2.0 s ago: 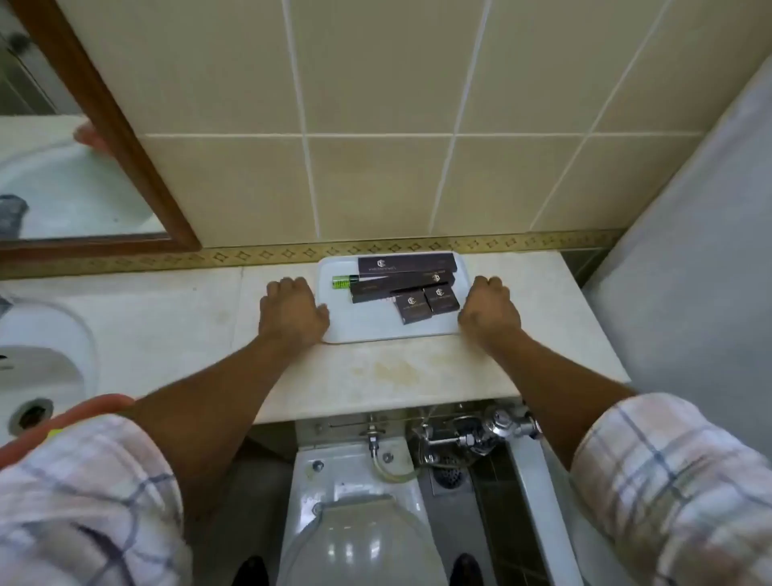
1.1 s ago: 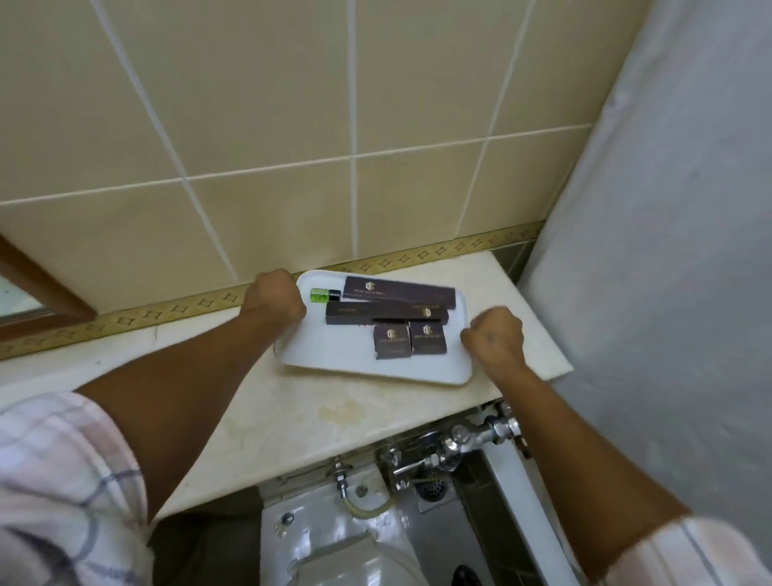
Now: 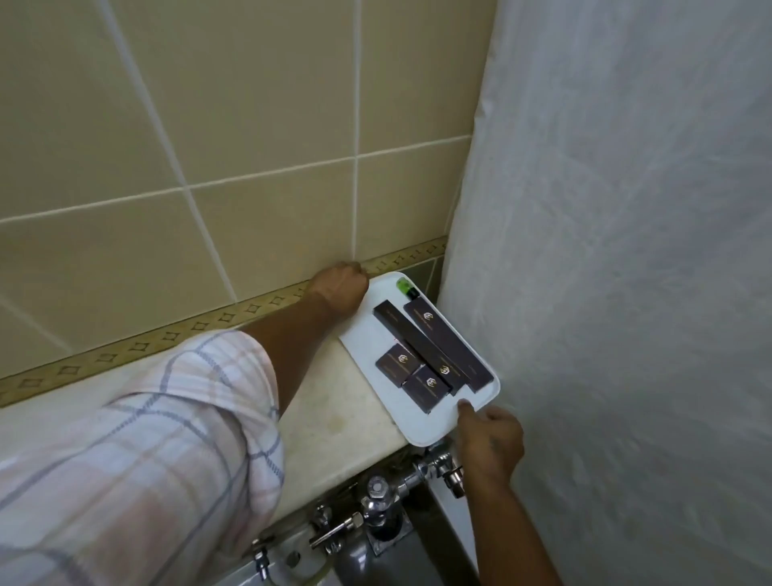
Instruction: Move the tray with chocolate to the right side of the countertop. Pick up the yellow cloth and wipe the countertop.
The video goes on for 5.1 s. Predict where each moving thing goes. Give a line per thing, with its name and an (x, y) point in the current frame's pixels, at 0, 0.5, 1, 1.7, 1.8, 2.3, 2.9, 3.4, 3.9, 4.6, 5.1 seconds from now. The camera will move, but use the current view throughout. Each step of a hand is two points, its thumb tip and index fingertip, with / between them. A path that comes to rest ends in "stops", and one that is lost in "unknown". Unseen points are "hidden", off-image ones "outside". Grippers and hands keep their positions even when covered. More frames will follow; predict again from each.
white tray with chocolate boxes: (416, 356) (391, 354) stops
yellow cloth: hidden hidden hidden outside outside outside outside (158, 425) (257, 406) outside outside
left hand: (349, 286)/(355, 279) outside outside outside outside outside outside outside outside stops
right hand: (460, 404)/(465, 413) (17, 424)/(48, 366) outside outside outside outside/(16, 449) outside (195, 387)/(200, 355) (277, 374)/(273, 347) (8, 574)/(40, 499) (46, 467)/(55, 421)

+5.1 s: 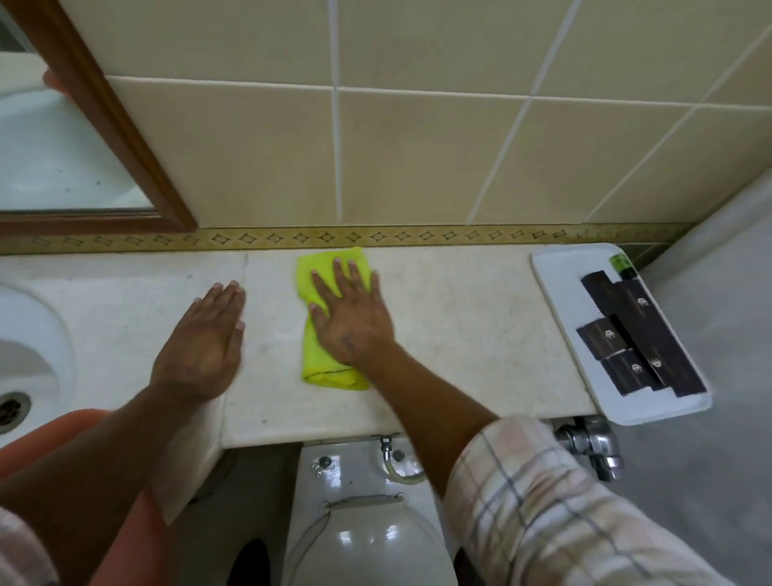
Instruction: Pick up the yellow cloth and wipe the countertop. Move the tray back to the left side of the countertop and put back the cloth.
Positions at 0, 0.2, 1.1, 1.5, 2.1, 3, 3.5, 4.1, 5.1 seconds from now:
white tray with chocolate boxes: (620, 331) (620, 331) (620, 331) (620, 331) (620, 331) (620, 331) (641, 338) (604, 330) (422, 298)
yellow cloth: (334, 319) (475, 307) (426, 372) (451, 374) (336, 383) (235, 372) (249, 347) (267, 316) (267, 316)
left hand: (239, 324)/(239, 291) (241, 323)/(240, 290) (243, 326)/(241, 293) (243, 323)/(241, 290) (330, 321)/(326, 298) (234, 301)/(239, 267) (569, 243)/(567, 244) (500, 270)/(500, 268) (321, 316)/(312, 309)
right hand: (314, 308)/(318, 275) (456, 287)/(463, 259) (402, 360)/(407, 318) (423, 361)/(434, 319) (348, 398)/(385, 386) (301, 352)/(313, 383) (665, 407)/(662, 416) (683, 394)/(679, 393) (507, 289)/(508, 291)

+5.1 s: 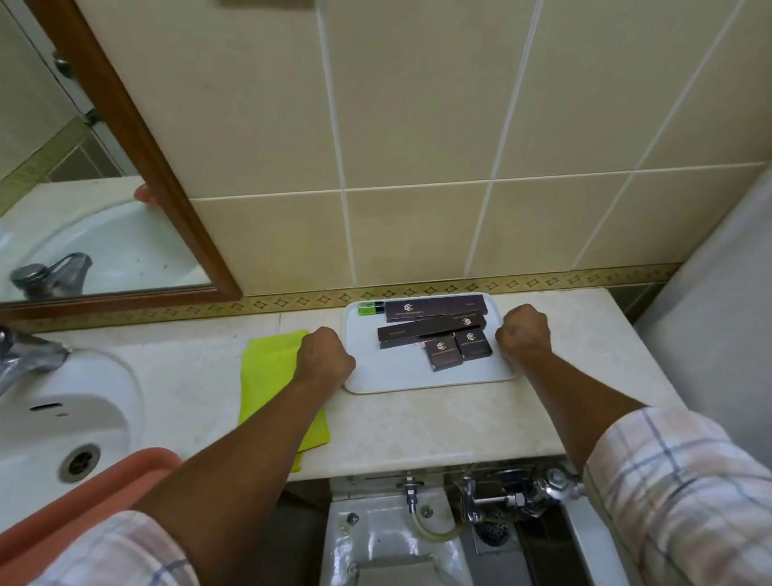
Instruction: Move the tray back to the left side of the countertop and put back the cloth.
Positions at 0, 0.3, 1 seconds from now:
yellow cloth: (275, 389) (284, 402) (236, 417)
left hand: (341, 364)/(334, 358) (291, 342)/(286, 329) (240, 379)/(242, 366)
right hand: (506, 333)/(507, 334) (384, 399)/(400, 402) (273, 443)/(277, 450)

